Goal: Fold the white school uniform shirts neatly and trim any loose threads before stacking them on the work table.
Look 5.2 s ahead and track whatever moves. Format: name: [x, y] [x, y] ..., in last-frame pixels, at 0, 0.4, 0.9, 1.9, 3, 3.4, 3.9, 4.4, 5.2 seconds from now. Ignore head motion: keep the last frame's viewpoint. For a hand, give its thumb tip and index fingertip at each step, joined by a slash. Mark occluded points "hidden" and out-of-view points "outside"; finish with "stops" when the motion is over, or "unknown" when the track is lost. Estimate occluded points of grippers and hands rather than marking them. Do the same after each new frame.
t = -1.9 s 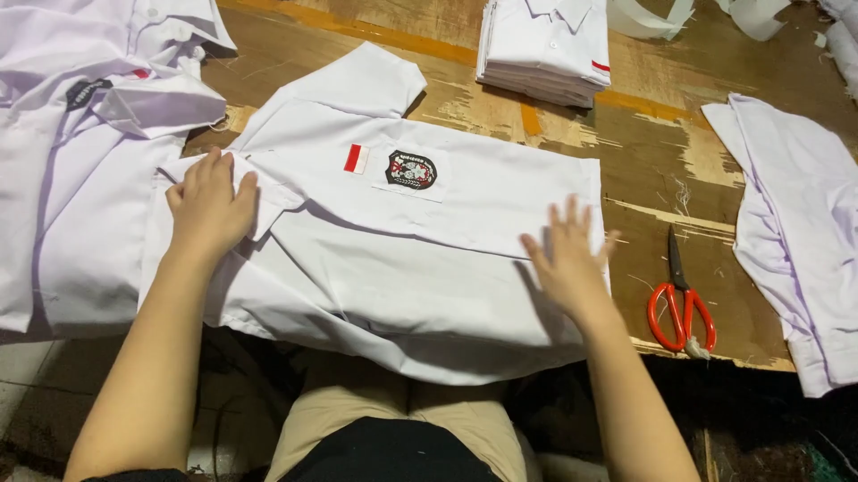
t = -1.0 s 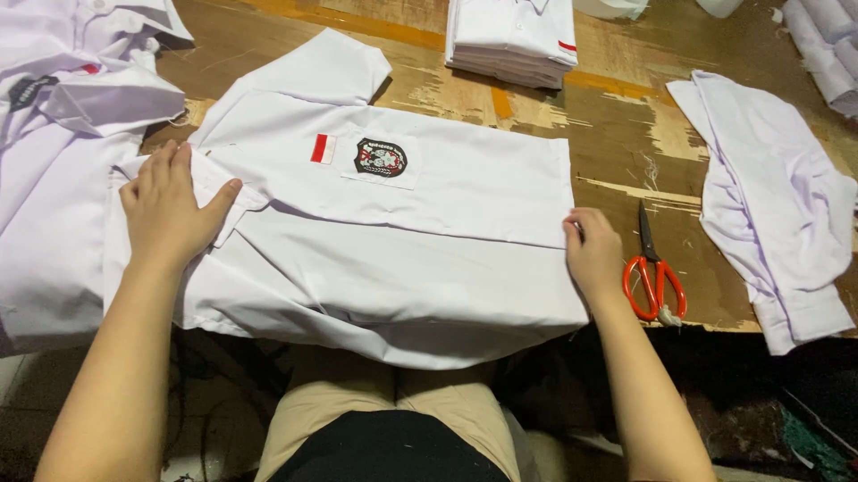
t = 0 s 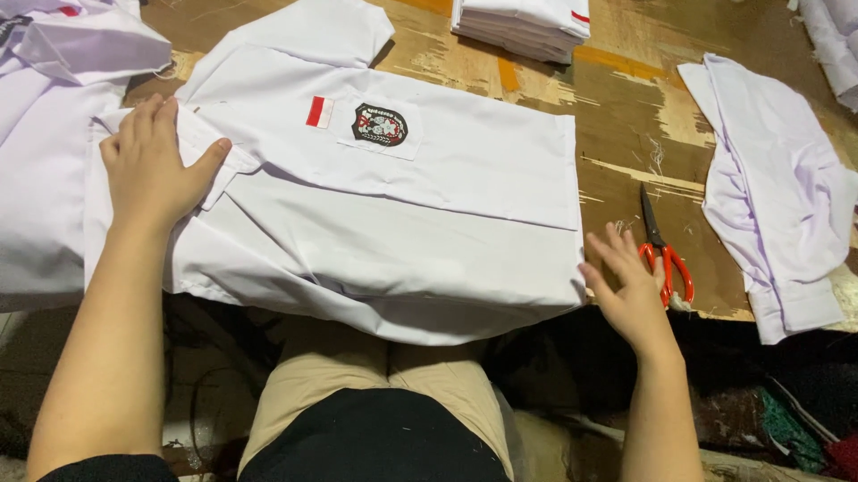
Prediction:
left hand: [223, 145]/[172, 101] [223, 146]/[169, 102] [224, 144]/[170, 101] [219, 144]/[169, 101] [141, 132]/[141, 106] [139, 128]/[141, 104] [136, 128]/[137, 102] stops
right hand: [580, 269]/[586, 236] [575, 304]/[570, 283] [682, 260]/[658, 268] [562, 235]/[603, 217] [185, 142]/[183, 127] [226, 86]/[220, 89] [220, 101]/[221, 102] [410, 11]/outside [269, 81]/[271, 83]

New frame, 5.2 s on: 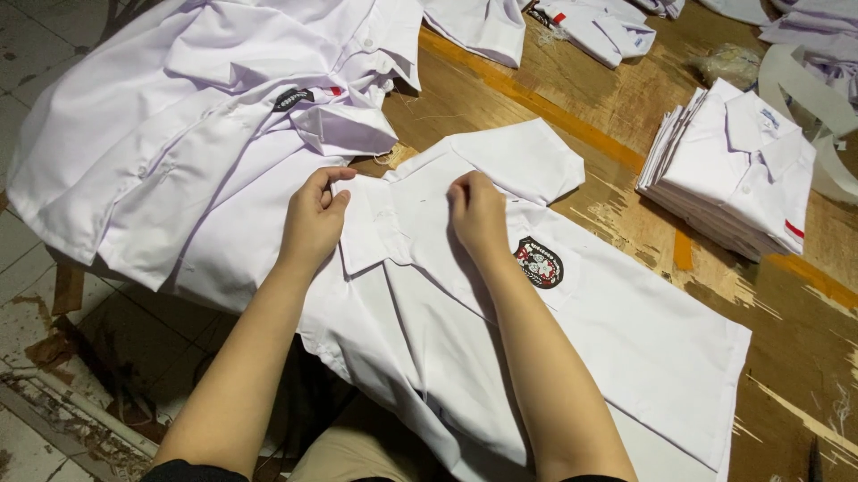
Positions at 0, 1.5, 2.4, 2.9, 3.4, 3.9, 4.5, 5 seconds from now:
right hand: [453, 188]/[454, 189] [378, 217]/[382, 213] [412, 227]/[399, 220] [412, 242]/[407, 238] [398, 263]/[400, 263] [413, 272]/[414, 269] [416, 277]/[417, 273] [427, 203]/[426, 199]

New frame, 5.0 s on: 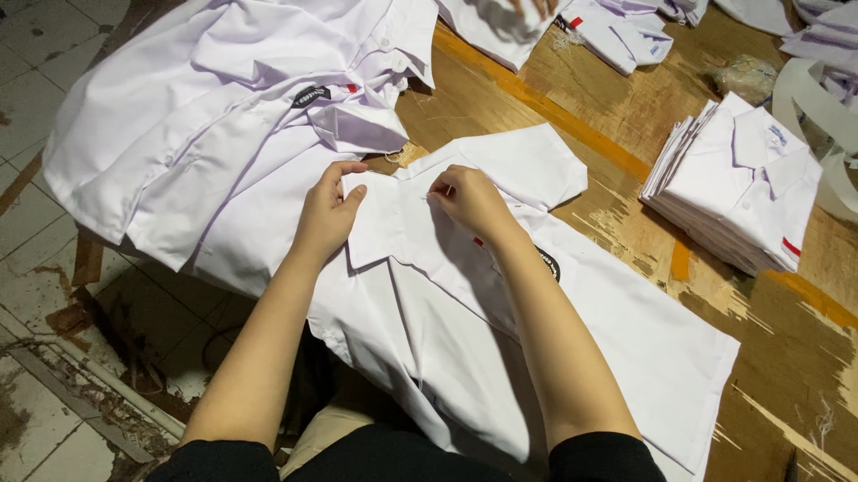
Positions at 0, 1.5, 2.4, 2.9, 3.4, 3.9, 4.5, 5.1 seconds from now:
left hand: [356, 189]/[359, 170] [363, 183]/[340, 154] [516, 199]/[510, 175] stops
right hand: [435, 198]/[434, 195] [639, 262]/[646, 284] [541, 268]/[553, 219] [563, 246]/[562, 222] [588, 239]/[595, 211] [581, 237]/[595, 219] [584, 235]/[601, 209] [596, 250]/[607, 221]

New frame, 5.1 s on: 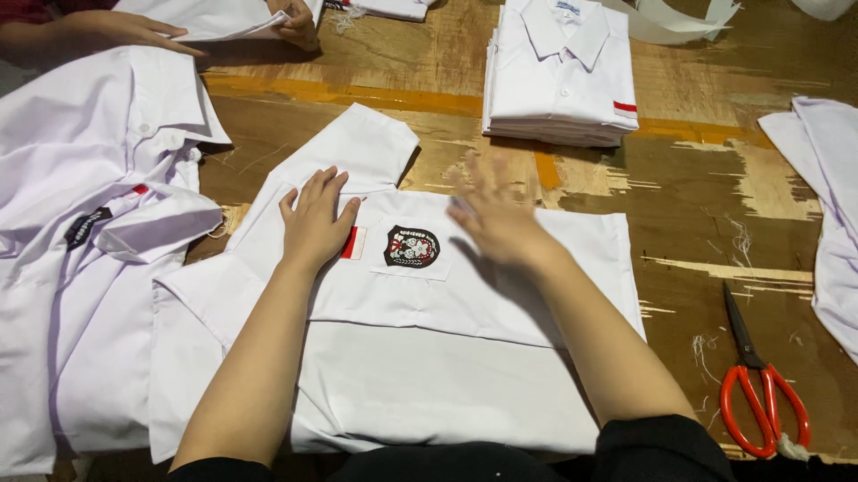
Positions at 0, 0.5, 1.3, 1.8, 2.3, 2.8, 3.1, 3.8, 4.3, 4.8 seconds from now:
red-handled scissors: [752, 364] [752, 364] [752, 364] [748, 361] [748, 370] [692, 358] [563, 362] [509, 332] [504, 320] [498, 315]
left hand: [357, 200]/[345, 178] [357, 200]/[346, 179] [417, 278]/[432, 252] [422, 278]/[424, 289] [427, 300]/[431, 293] [425, 274]/[424, 282] [418, 263]/[426, 267] [428, 271]/[433, 265] stops
right hand: [442, 212]/[447, 175] [437, 299]/[430, 258] [556, 302]/[555, 292] [733, 399]/[754, 393] [752, 404]/[761, 410] [681, 400]/[711, 380] [546, 407]/[585, 371] [504, 369]/[531, 334] [500, 353]/[524, 320] [501, 347]/[519, 316]

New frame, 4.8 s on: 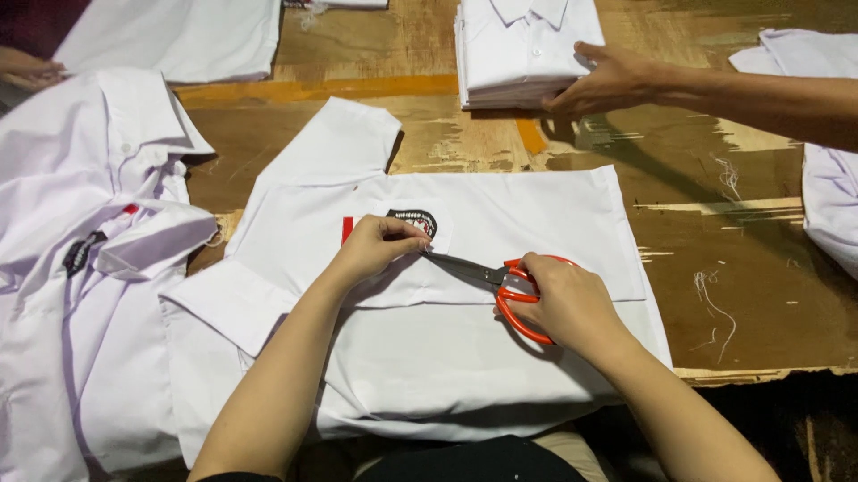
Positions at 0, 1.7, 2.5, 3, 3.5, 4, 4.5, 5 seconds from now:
white short-sleeved uniform shirt with badge: [402, 304] [402, 304] [402, 304] [405, 298] [418, 272] [424, 248] stops
red-handled scissors: [501, 278] [705, 264] stops
left hand: [427, 247]/[430, 238] [630, 342]/[619, 348] unknown
right hand: [508, 310]/[522, 277] [635, 355]/[633, 327] [743, 320]/[742, 299] [614, 195]/[626, 181] [614, 147]/[618, 143] [604, 142]/[614, 131] [584, 117]/[594, 118] [589, 114]/[593, 118]

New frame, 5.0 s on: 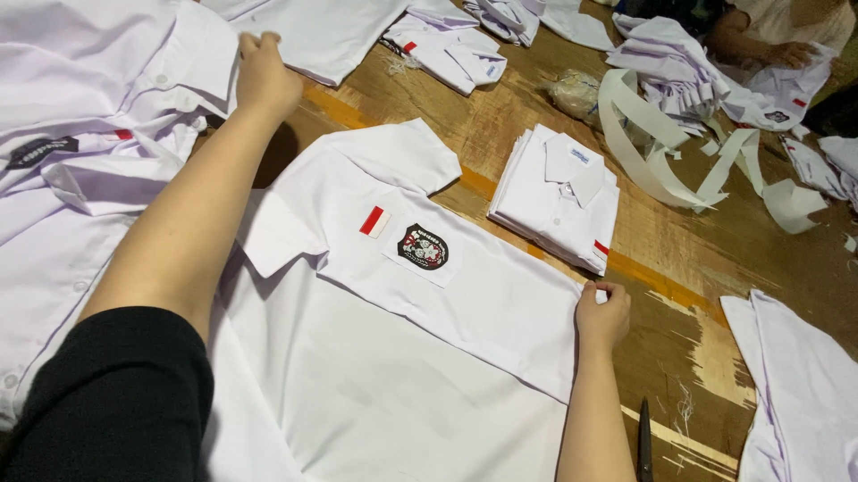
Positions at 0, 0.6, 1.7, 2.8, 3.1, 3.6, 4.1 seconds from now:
white short-sleeved uniform shirt with badge: [386, 319] [381, 314] [361, 314] [385, 318] [385, 318] [386, 327] [384, 339]
left hand: [288, 81]/[278, 46] [325, 139]/[313, 133] [407, 128]/[387, 104] [214, 353]/[231, 290] [46, 415]/[57, 400] [133, 472]/[92, 449] [85, 481]/[60, 452]
right hand: [593, 284]/[594, 288] [600, 284]/[603, 285] [598, 290]/[598, 286] [625, 412]/[622, 383] outside outside outside

